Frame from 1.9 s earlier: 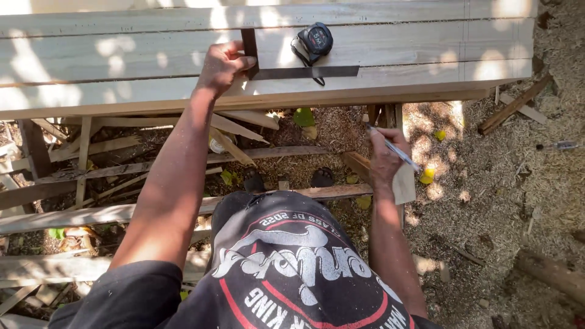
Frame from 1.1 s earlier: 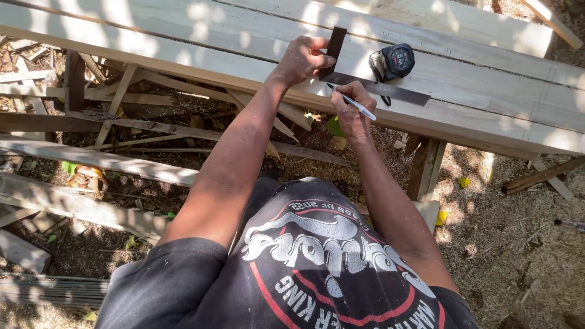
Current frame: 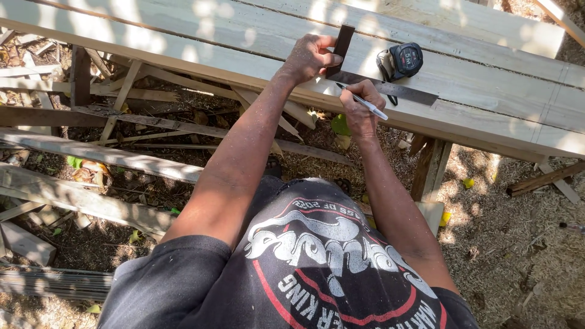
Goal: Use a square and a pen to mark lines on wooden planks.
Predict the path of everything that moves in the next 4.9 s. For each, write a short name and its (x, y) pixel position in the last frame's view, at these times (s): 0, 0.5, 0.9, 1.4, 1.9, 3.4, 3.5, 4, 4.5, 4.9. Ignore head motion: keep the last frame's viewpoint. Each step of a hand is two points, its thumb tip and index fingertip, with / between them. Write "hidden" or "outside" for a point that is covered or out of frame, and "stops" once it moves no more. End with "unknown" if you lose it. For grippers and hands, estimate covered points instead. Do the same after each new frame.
metal try square with dark handle: (360, 79) (363, 78) (352, 71) (199, 68) (247, 48) (258, 56) stops
white pen with black tip: (363, 102) (358, 102) (410, 132) (390, 193) (352, 180) (256, 80) stops
left hand: (338, 59)/(347, 46) (339, 60)/(347, 46) (320, 52)/(322, 42) (151, 61)/(152, 50) (217, 27)/(224, 17) (232, 39)/(240, 24) stops
right hand: (346, 89)/(349, 91) (341, 89)/(344, 92) (392, 112)/(394, 116) (370, 176)/(372, 179) (341, 154)/(341, 157) (239, 64)/(243, 67) stops

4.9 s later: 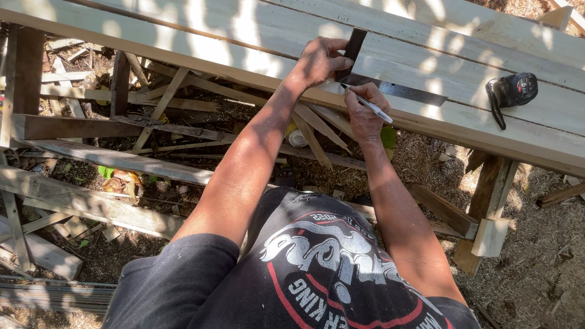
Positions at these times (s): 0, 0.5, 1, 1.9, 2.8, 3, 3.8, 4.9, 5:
metal try square with dark handle: (371, 80) (371, 82) (369, 81) (210, 122) (285, 79) (271, 69) (279, 71) stops
white pen with black tip: (369, 104) (368, 106) (433, 200) (377, 208) (366, 245) (369, 231) (377, 193) (284, 101) (283, 101)
left hand: (347, 63)/(356, 49) (348, 65)/(357, 50) (345, 62)/(349, 51) (184, 125)/(182, 119) (260, 58)/(267, 55) (245, 51)/(250, 48) (252, 53)/(256, 51) (255, 57)/(262, 47) (255, 56)/(262, 48)
right hand: (349, 89)/(352, 91) (349, 91)/(351, 93) (418, 176)/(418, 179) (361, 197)/(360, 198) (356, 213)/(360, 216) (361, 204)/(362, 206) (368, 169)/(368, 169) (270, 85)/(272, 89) (267, 85)/(269, 88)

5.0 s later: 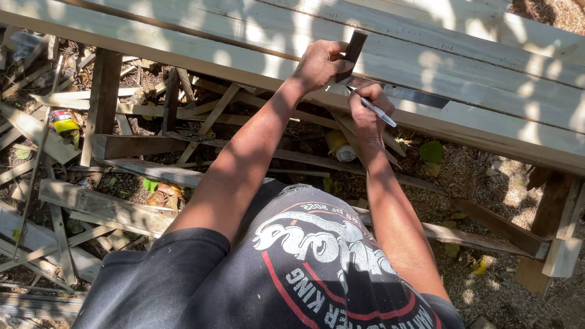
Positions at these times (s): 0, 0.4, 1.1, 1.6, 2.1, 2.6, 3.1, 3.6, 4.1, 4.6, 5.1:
metal try square with dark handle: (367, 80) (368, 80) (368, 77) (291, 61) (274, 59) (271, 60) (281, 60) (306, 66) stops
white pen with black tip: (372, 107) (376, 105) (369, 104) (424, 171) (422, 171) (420, 175) (406, 172) (326, 123) (306, 93) (308, 92) (303, 93)
left hand: (349, 64)/(355, 55) (350, 63)/(356, 54) (349, 64)/(357, 53) (269, 44)/(273, 32) (249, 39)/(254, 26) (245, 42)/(247, 25) (252, 42)/(257, 24) (287, 48)/(292, 40) (283, 50)/(286, 42) stops
right hand: (356, 91)/(359, 94) (357, 90)/(361, 94) (351, 89)/(354, 88) (403, 150)/(404, 154) (404, 150)/(404, 152) (399, 158)/(400, 158) (386, 160)/(389, 165) (310, 104)/(313, 104) (288, 77)/(292, 77) (287, 76)/(290, 78) (283, 75)/(287, 75)

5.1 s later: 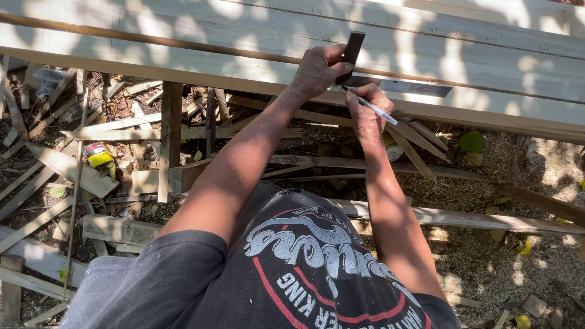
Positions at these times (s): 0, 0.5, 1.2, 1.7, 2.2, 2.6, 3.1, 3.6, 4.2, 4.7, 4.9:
metal try square with dark handle: (373, 81) (286, 67) (278, 66) (278, 70) (293, 73) (294, 70) (292, 69) (294, 68) (303, 68) (195, 67) (195, 67)
white pen with black tip: (371, 106) (428, 142) (424, 137) (379, 115) (313, 96) (307, 92) (305, 91) (306, 89) (312, 85) (424, 130) (430, 136)
left hand: (350, 66)/(350, 58) (266, 48)/(269, 46) (254, 50)/(256, 39) (253, 51)/(256, 39) (268, 55)/(272, 43) (272, 56)/(271, 53) (271, 54)/(273, 45) (272, 54)/(276, 46) (281, 55)/(287, 45) (156, 50)/(157, 35) (158, 50)/(160, 40)
right hand: (349, 92)/(352, 91) (406, 120)/(409, 123) (401, 120)/(404, 122) (354, 102)/(356, 102) (292, 86)/(296, 86) (285, 83)/(287, 83) (282, 83)/(286, 83) (281, 80)/(285, 80) (291, 79)/(295, 81) (398, 113)/(402, 118) (408, 121)/(411, 124)

